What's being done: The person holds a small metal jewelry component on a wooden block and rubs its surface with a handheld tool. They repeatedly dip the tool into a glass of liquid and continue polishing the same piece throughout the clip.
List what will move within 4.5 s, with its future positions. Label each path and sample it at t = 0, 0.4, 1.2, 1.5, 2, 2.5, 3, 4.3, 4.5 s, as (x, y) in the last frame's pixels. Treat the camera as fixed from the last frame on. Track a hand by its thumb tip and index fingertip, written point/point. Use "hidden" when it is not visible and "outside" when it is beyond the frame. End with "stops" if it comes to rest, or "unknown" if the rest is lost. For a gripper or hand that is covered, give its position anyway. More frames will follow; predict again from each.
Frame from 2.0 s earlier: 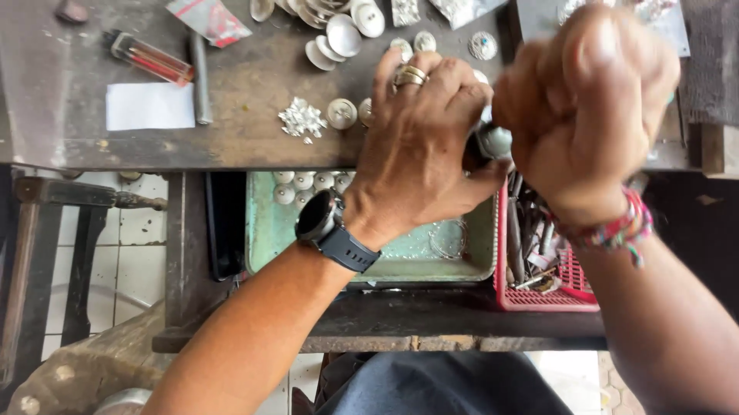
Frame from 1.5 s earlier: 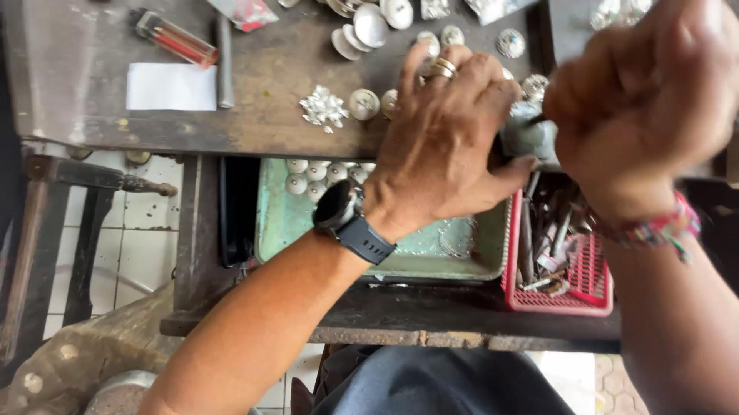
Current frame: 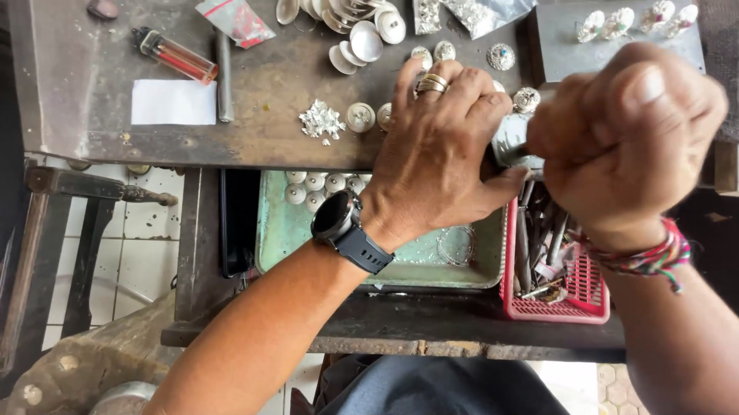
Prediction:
metal hand tool with dark shaft and rounded grey end: (520, 150) (528, 132) (516, 138) (519, 141) (524, 121) (525, 143) (522, 136) (531, 140) (523, 119)
right hand: (637, 69)/(626, 128) (638, 48)/(621, 109) (619, 57)/(614, 122) (621, 56)/(623, 121) (627, 29)/(637, 92) (632, 64)/(644, 112) (614, 37)/(626, 99) (638, 42)/(636, 105) (628, 19)/(627, 84)

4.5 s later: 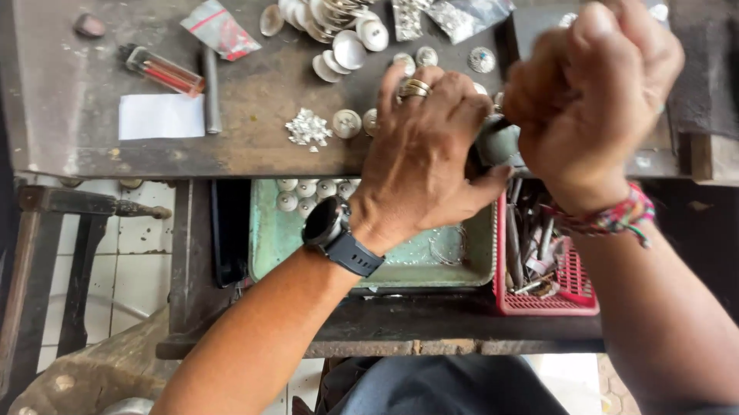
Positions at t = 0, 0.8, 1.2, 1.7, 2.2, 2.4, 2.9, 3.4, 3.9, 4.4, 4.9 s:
metal hand tool with dark shaft and rounded grey end: (501, 126) (501, 147) (509, 148) (501, 147) (508, 132) (495, 149) (500, 130) (499, 151) (498, 133) (503, 151) (501, 146)
right hand: (591, 31)/(596, 90) (583, 67)/(601, 120) (596, 60)/(606, 111) (579, 62)/(589, 114) (592, 50)/(607, 102) (577, 78)/(599, 122) (583, 41)/(595, 99) (578, 80)/(597, 130) (578, 44)/(597, 96) (590, 74)/(603, 122) (574, 57)/(587, 105)

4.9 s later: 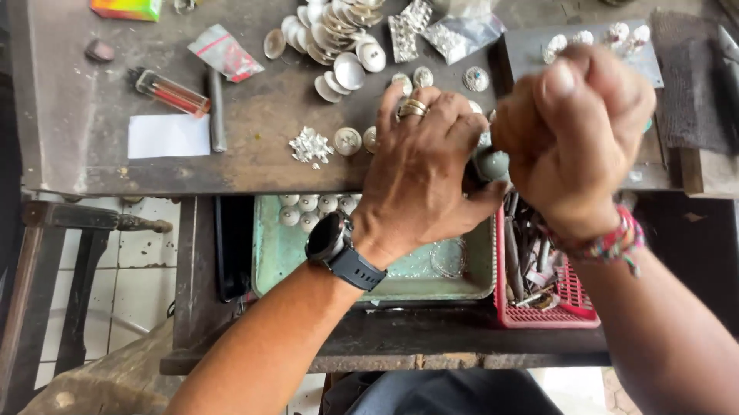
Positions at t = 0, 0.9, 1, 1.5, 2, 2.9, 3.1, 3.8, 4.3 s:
metal hand tool with dark shaft and rounded grey end: (494, 156) (492, 139) (500, 155) (494, 145) (505, 170) (506, 169) (501, 146) (497, 163) (514, 168)
right hand: (560, 70)/(575, 115) (582, 47)/(588, 106) (581, 74)/(586, 134) (577, 55)/(586, 103) (587, 82)/(600, 132) (585, 70)/(588, 125) (574, 43)/(580, 102) (566, 59)/(558, 117) (623, 87)/(606, 136)

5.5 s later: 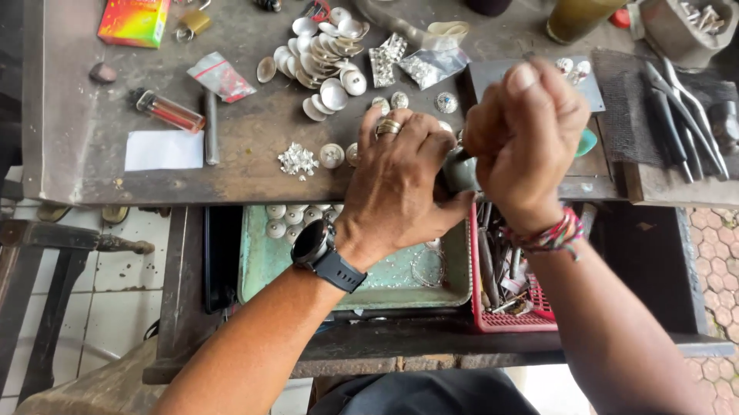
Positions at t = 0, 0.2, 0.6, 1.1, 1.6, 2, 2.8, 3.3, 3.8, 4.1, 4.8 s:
metal hand tool with dark shaft and rounded grey end: (463, 156) (472, 173) (474, 154) (469, 171) (469, 165) (494, 170) (466, 155) (477, 170) (461, 160) (468, 158) (468, 170)
right hand: (521, 81)/(526, 129) (534, 111)/(537, 162) (525, 82)/(524, 133) (520, 99)/(528, 147) (506, 86)/(505, 134) (512, 103)/(519, 151) (517, 80)/(528, 128) (546, 105)/(550, 149) (516, 88)/(524, 135) (523, 74)/(537, 123) (522, 97)/(523, 145)

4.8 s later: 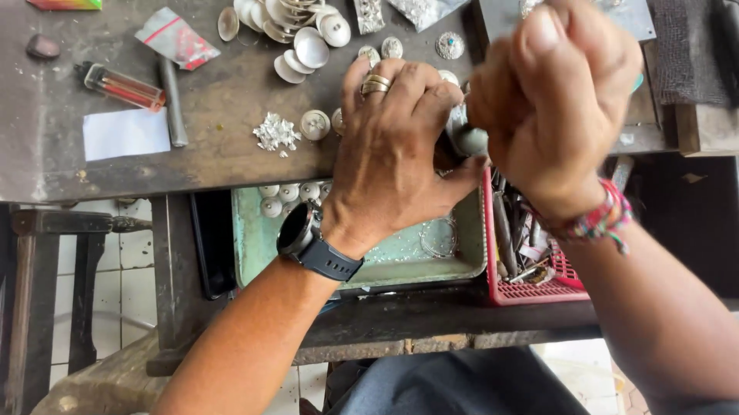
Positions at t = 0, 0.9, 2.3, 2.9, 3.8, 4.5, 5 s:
metal hand tool with dark shaft and rounded grey end: (469, 130) (471, 123) (468, 103) (462, 116) (469, 135) (480, 130) (471, 120)
left hand: (491, 156)/(454, 111) (485, 152)/(450, 109) (480, 154)/(439, 108) (473, 155)/(439, 104) (482, 159)/(438, 105) (488, 160)/(440, 106) (481, 157)/(442, 112)
right hand: (543, 17)/(544, 89) (558, 4)/(558, 73) (560, 0)/(572, 66) (546, 10)/(561, 74) (540, 43)/(568, 98) (550, 32)/(568, 89) (532, 19)/(549, 78)

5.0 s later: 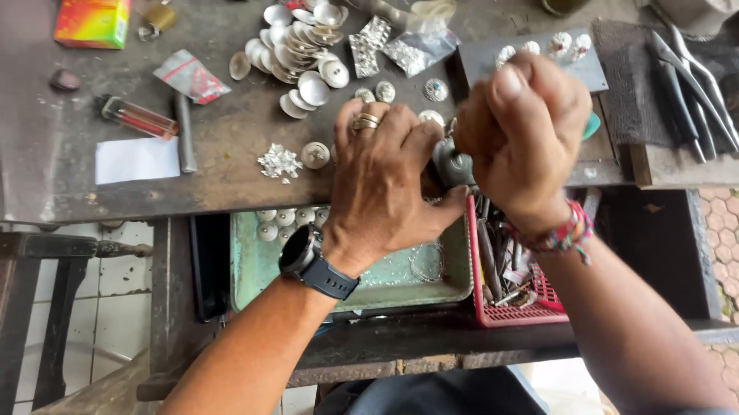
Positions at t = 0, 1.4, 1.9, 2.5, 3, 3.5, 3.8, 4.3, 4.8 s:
metal hand tool with dark shaft and rounded grey end: (456, 153) (457, 164) (448, 163) (436, 155) (448, 162) (446, 166) (450, 162) (447, 150) (447, 167)
right hand: (502, 78)/(518, 122) (510, 89)/(534, 131) (495, 86)/(505, 139) (492, 76)/(513, 128) (501, 83)/(524, 130) (494, 93)/(517, 137) (496, 87)/(515, 134) (498, 77)/(521, 118) (501, 97)/(526, 137)

